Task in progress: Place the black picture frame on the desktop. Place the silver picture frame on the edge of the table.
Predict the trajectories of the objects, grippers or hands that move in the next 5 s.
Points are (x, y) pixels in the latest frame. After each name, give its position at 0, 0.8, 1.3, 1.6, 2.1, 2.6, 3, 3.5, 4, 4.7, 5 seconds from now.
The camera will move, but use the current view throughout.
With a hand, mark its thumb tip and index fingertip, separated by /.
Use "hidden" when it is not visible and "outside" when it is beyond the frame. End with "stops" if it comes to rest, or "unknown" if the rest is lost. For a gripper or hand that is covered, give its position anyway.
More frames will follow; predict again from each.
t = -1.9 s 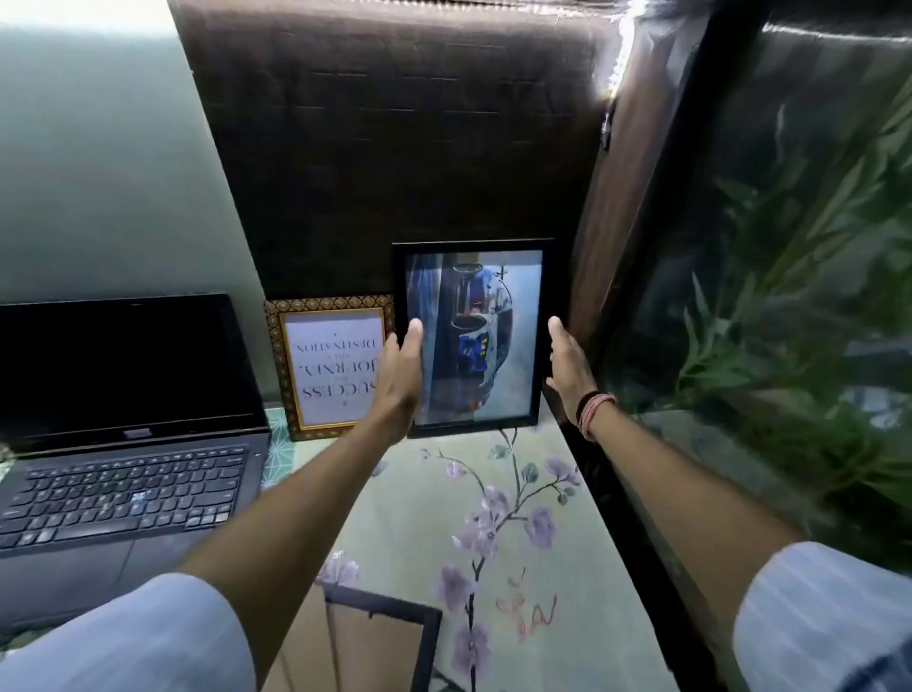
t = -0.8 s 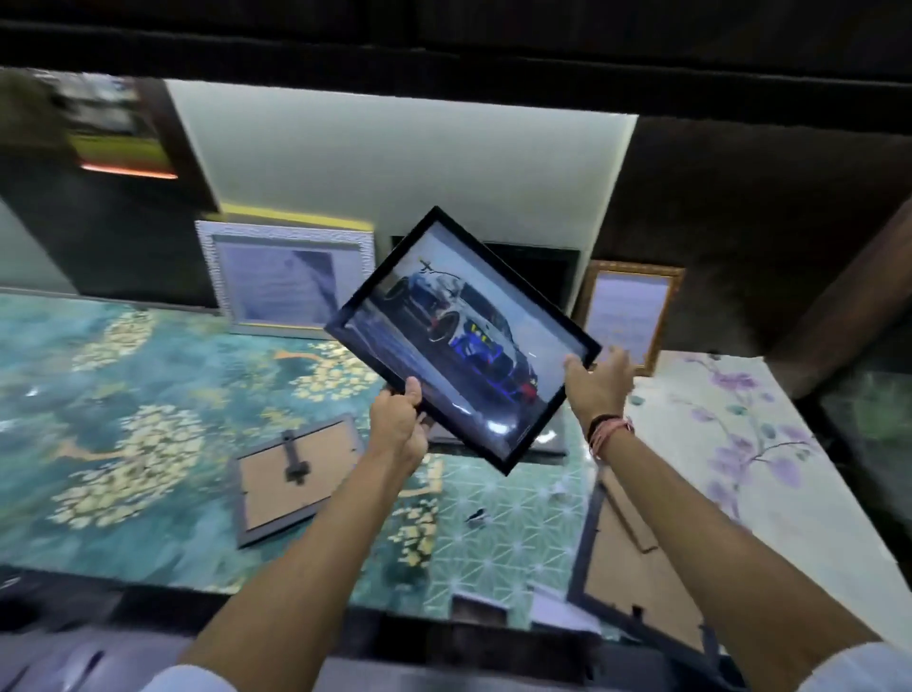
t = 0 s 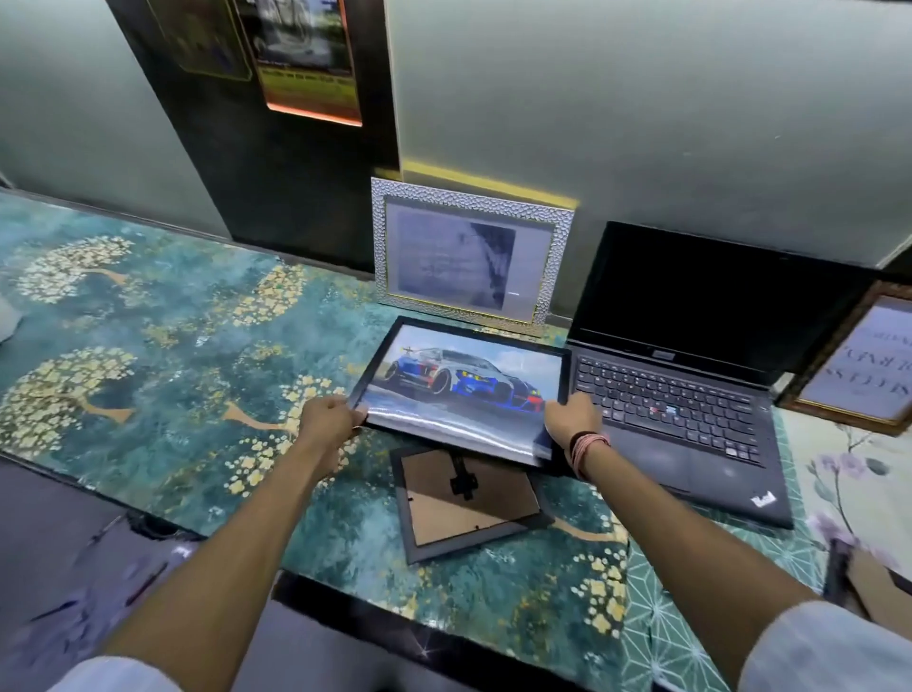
silver textured picture frame: (466, 258) (466, 258) (469, 259) (466, 265) (591, 286) outside outside outside outside outside outside
left hand: (364, 417)/(363, 414) (386, 328)/(378, 317) (389, 280)/(396, 265) (370, 285)/(368, 268) (543, 360)/(533, 349) outside outside outside outside (806, 390)/(806, 402) (584, 372)/(571, 379)
right hand: (549, 403)/(558, 414) (534, 336)/(537, 343) (535, 281)/(552, 278) (548, 260)/(546, 264) (690, 368)/(685, 365) outside outside outside outside (854, 426)/(845, 431) (638, 417)/(637, 431)

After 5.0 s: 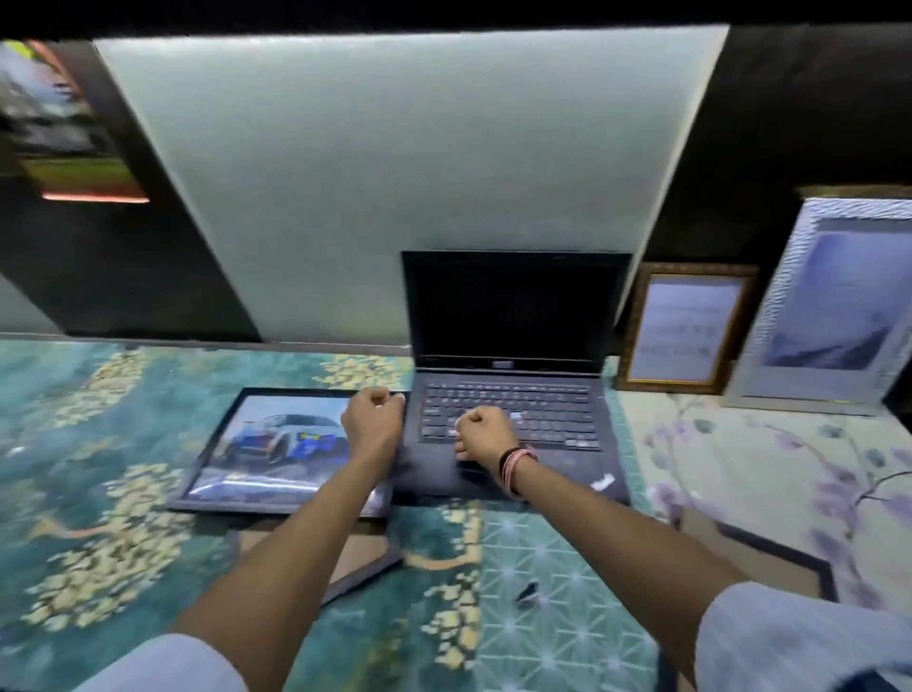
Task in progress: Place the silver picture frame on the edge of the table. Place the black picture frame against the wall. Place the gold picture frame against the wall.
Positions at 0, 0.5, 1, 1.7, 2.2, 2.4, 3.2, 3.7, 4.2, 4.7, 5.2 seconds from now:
black frame with race car picture: (296, 448) (297, 454) (289, 386) (312, 316) stops
gold frame with 'Success is a journey' print: (684, 328) (684, 328) (684, 328) (684, 328) (684, 328) (684, 328) (684, 328) (674, 328) (669, 337) (613, 365) (356, 391)
left hand: (400, 399)/(396, 408) (219, 451)/(199, 468) (198, 420)/(206, 403) (236, 346)/(228, 334) (247, 345)/(236, 334) (244, 343)/(239, 337) (465, 389)/(467, 380) (635, 369)/(637, 362) (627, 361)/(629, 355) (588, 414)/(596, 406) (270, 399)/(271, 388)
right hand: (463, 431)/(461, 445) (364, 460)/(381, 462) (371, 408)/(382, 412) (364, 354)/(399, 338) (360, 349)/(399, 330) (359, 351)/(399, 329) (537, 372)/(532, 366) (713, 366)/(698, 347) (721, 382)/(706, 373) (676, 406)/(661, 406) (406, 346)/(396, 356)

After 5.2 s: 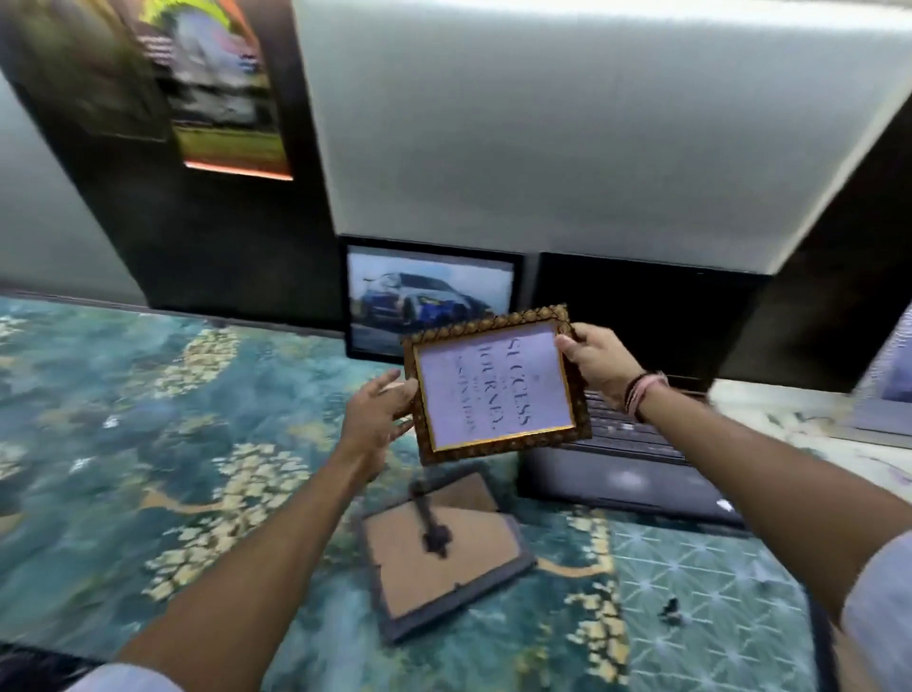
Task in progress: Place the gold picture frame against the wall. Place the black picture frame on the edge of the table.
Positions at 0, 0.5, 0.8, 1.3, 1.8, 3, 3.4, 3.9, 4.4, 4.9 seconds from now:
gold frame with 'Success is a journey' print: (494, 385) (282, 348) (276, 322) (293, 297) (294, 295) (287, 305) stops
dark frame with 'Stay focused' print: (874, 637) (874, 637) (874, 637) (874, 637) (874, 637) (874, 637) (874, 637) (870, 664) (874, 654) outside
left hand: (416, 385)/(404, 374) (227, 349)/(233, 346) (218, 327)/(226, 317) (232, 296)/(245, 280) (250, 310)/(227, 278) (551, 423)/(537, 418) (823, 555)/(846, 575) (865, 661)/(861, 656) (771, 644)/(835, 601) outside
right hand: (557, 344)/(549, 353) (273, 265)/(296, 265) (323, 325)/(327, 316) (325, 318)/(344, 292) (312, 321)/(338, 289) (599, 431)/(591, 426) (871, 552)/(851, 547) (881, 653)/(896, 635) outside outside

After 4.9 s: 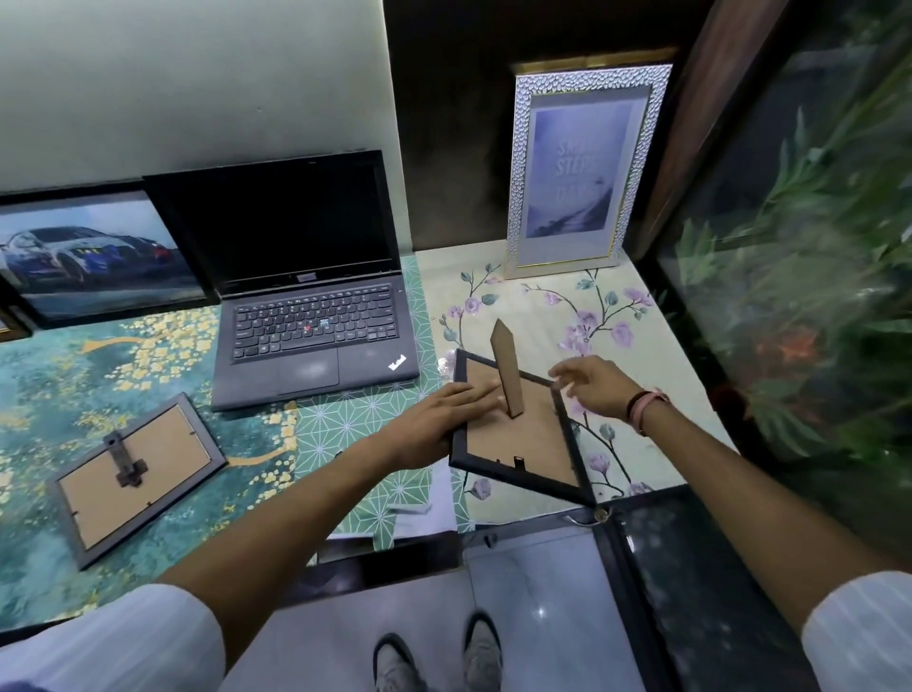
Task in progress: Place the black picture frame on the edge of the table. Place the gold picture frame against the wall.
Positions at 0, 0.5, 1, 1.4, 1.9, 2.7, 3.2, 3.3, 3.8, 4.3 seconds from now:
dark frame with 'Stay focused' print: (519, 427) (516, 363) (518, 330) (522, 335) (504, 357) (542, 349) stops
small frame with 'Great things' print: (137, 478) (137, 478) (137, 478) (137, 478) (137, 478) (137, 478) (156, 457) (154, 458) (129, 424) (113, 407)
left hand: (467, 429)/(501, 395) (470, 367)/(472, 363) (461, 345)/(465, 331) (462, 343)/(467, 335) (435, 382)/(447, 366) (141, 469)/(149, 452) (90, 478)/(101, 454) (63, 502)/(70, 477) (5, 459)/(13, 464) (7, 444)/(12, 448)
right hand: (582, 391)/(554, 385) (572, 383)/(564, 391) (575, 360)/(571, 368) (574, 367)/(574, 378) (557, 390)/(552, 388) (273, 454)/(280, 468) (215, 474)/(204, 472) (215, 472)/(202, 471) (156, 380)/(160, 408) (123, 366)/(146, 363)

